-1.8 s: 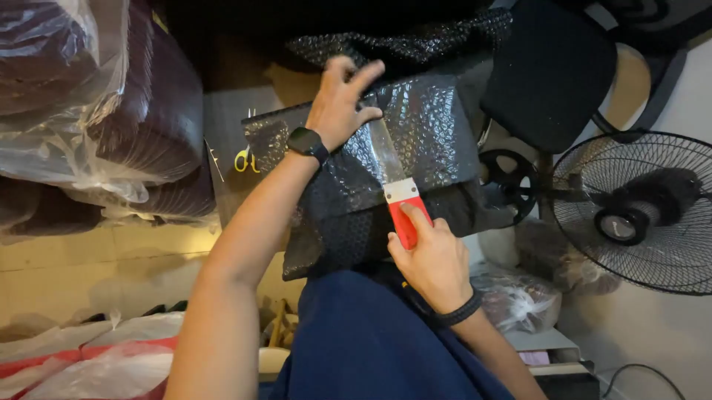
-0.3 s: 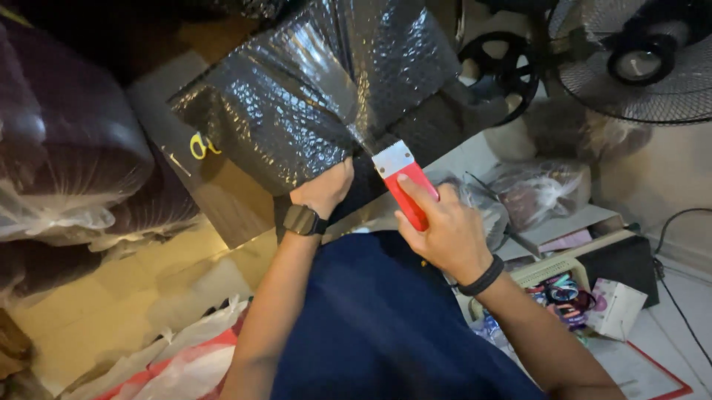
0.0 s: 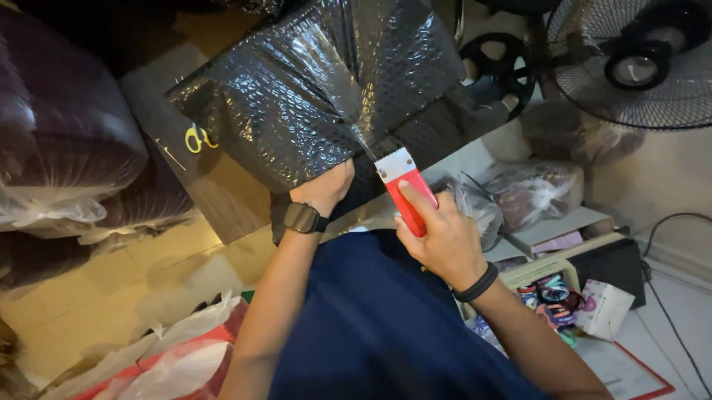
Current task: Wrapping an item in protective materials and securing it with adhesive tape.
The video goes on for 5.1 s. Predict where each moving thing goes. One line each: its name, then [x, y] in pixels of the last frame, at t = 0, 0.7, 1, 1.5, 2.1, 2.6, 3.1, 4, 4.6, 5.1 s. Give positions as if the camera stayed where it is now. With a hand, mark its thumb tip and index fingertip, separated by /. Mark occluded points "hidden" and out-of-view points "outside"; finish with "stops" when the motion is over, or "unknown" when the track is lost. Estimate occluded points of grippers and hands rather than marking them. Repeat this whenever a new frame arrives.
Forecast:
red tape dispenser with tape roll: [408, 192] [403, 186] [420, 212] [421, 215] [437, 216] [479, 224] [348, 237] [213, 216] stops
package wrapped in black bubble wrap: [328, 111] [324, 112] [324, 111] [332, 109] [332, 108] [342, 104] [344, 104] [344, 104] [354, 92] [351, 91]
left hand: [365, 144]/[349, 145] [363, 162]/[347, 173] [360, 158]/[348, 179] [365, 181]/[347, 161] [395, 187]/[417, 143] [349, 62]/[326, 14] [352, 258]/[332, 206] [248, 213]/[235, 215] [243, 128]/[248, 134] [261, 147]/[251, 157]
right hand: [399, 221]/[402, 188] [392, 216]/[397, 180] [407, 238]/[412, 207] [414, 237]/[415, 211] [423, 212]/[427, 201] [476, 215]/[486, 197] [389, 243]/[374, 161] [402, 147]/[399, 122] [421, 18]/outside [422, 24]/outside

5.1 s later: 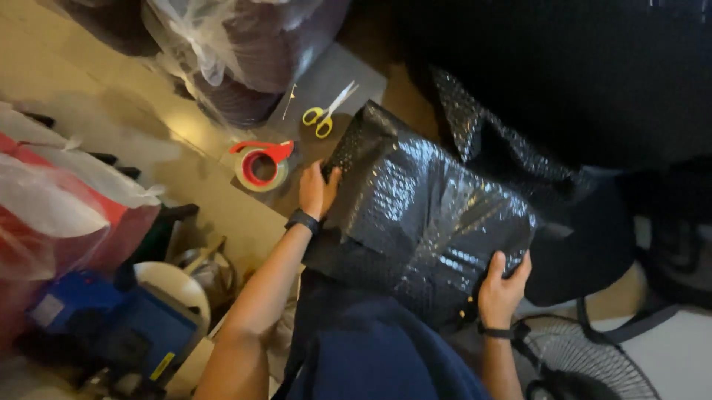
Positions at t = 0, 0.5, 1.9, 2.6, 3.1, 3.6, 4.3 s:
package wrapped in black bubble wrap: [421, 217] [431, 215] [431, 245] [428, 267] [431, 252] [425, 249] [428, 257]
left hand: [338, 169]/[323, 163] [353, 171]/[350, 177] [452, 224]/[470, 211] [370, 341]/[403, 311] [407, 312]/[396, 291] [414, 338]/[425, 305] [424, 313]/[438, 295]
right hand: [502, 254]/[529, 248] [499, 250]/[508, 256] [423, 314]/[422, 324] [429, 368]/[434, 360] [431, 311]/[438, 307] [455, 277]/[464, 272] [445, 276]/[438, 258]

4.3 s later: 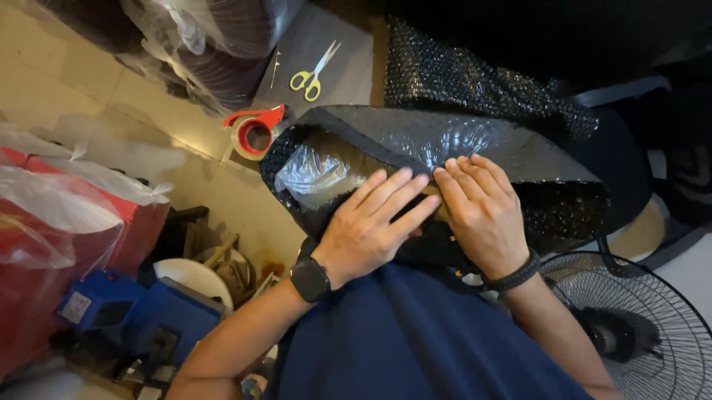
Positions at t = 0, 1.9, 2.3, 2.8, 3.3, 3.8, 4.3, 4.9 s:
red tape dispenser with tape roll: [256, 132] [247, 138] [237, 145] [209, 179] [385, 249] [441, 269] [474, 274] [498, 297]
package wrapped in black bubble wrap: [428, 183] [456, 200] stops
right hand: [443, 181]/[434, 168] [226, 132]/[243, 115] [219, 138]/[231, 133] [231, 227]/[224, 199] [401, 299]/[386, 275] [443, 357]/[442, 346] [449, 335]/[487, 309] [479, 340]/[510, 286]

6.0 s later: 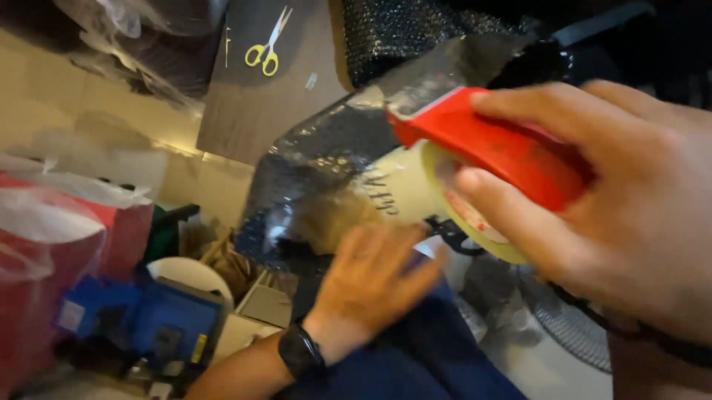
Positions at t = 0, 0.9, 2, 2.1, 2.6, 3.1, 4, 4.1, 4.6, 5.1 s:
red tape dispenser with tape roll: [489, 161] [437, 237] [439, 253] [447, 266] [460, 295] [450, 274] [456, 302] [457, 267] [477, 213] [510, 185]
package wrapped in black bubble wrap: [373, 178] [411, 149] [418, 154] [412, 151] [415, 155] [402, 164] [390, 163] [389, 166] [459, 142] [416, 165]
left hand: [433, 267]/[441, 251] [391, 205]/[384, 192] [397, 240]/[397, 205] [398, 238]/[398, 200] [396, 231]/[398, 196] [437, 238]/[460, 209] [421, 232]/[443, 223] [421, 228]/[437, 220] [476, 216]/[507, 194] [495, 90]/[618, 21]
right hand: [476, 192]/[486, 114] [434, 278]/[448, 229] [428, 290]/[436, 247] [435, 301]/[444, 263] [446, 327]/[458, 287] [437, 301]/[447, 277] [440, 281]/[443, 273] [441, 270]/[453, 258] [439, 189]/[457, 177] [503, 185]/[570, 156]

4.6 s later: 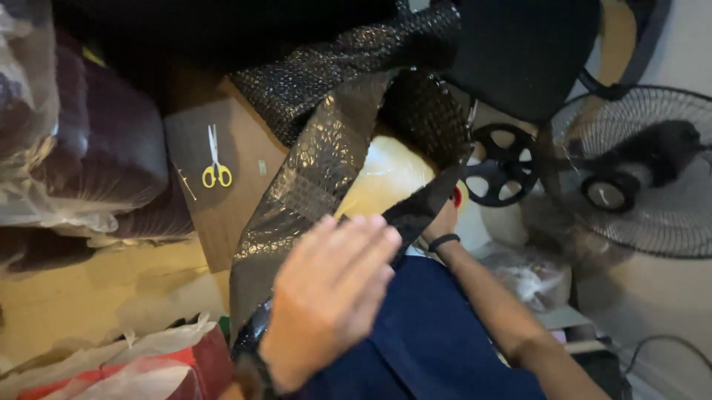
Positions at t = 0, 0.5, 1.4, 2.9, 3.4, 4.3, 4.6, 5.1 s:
red tape dispenser with tape roll: [457, 198] [452, 173] [452, 173] [452, 173] [452, 173] [452, 173] [452, 173] [458, 205]
package wrapped in black bubble wrap: [350, 200] [353, 215] [327, 230] [337, 213] [357, 206] [343, 210] [332, 220] [322, 224]
left hand: [387, 264]/[395, 236] [366, 126]/[414, 22] [341, 168]/[355, 160] [388, 196]/[369, 172] [333, 154]/[322, 133] [392, 203]/[335, 161] [404, 211]/[333, 165] [396, 215]/[326, 172]
right hand: [411, 197]/[420, 176] [435, 186]/[479, 124] [409, 213]/[399, 182] [412, 215]/[403, 206] [418, 221]/[405, 211] [421, 237]/[407, 221] [477, 208]/[464, 194] [461, 203]/[475, 187]

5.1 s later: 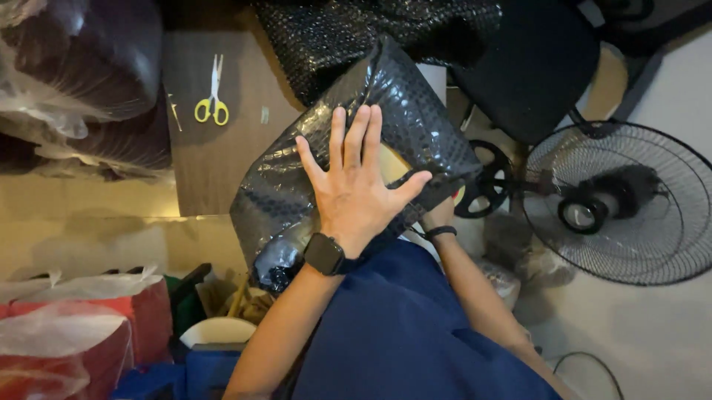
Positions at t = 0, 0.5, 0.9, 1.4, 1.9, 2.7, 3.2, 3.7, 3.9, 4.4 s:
red tape dispenser with tape roll: [456, 196] [596, 169] [588, 76] [453, 43] [402, 50] [478, 128] [508, 216] [506, 224] [510, 236] [508, 228]
package wrapped in black bubble wrap: [354, 167] [340, 172] [339, 170] [341, 178] [344, 184] [341, 180] [353, 176] [381, 174] [380, 165] [391, 153]
left hand: [431, 173]/[375, 110] [429, 174]/[370, 111] [453, 158]/[385, 113] [451, 168]/[388, 114] [453, 169]/[383, 113] [451, 173]/[376, 112] [442, 181]/[384, 114] [495, 140]/[496, 99] [482, 139]/[480, 104] [471, 200]/[514, 159]
right hand: [460, 194]/[476, 181] [645, 181]/[666, 162] [649, 98]/outside [452, 50]/outside [346, 41]/[354, 32] [451, 135]/[437, 89] [511, 255]/[509, 200] [497, 262]/[507, 218] [502, 278]/[514, 238] [509, 261]/[502, 222]

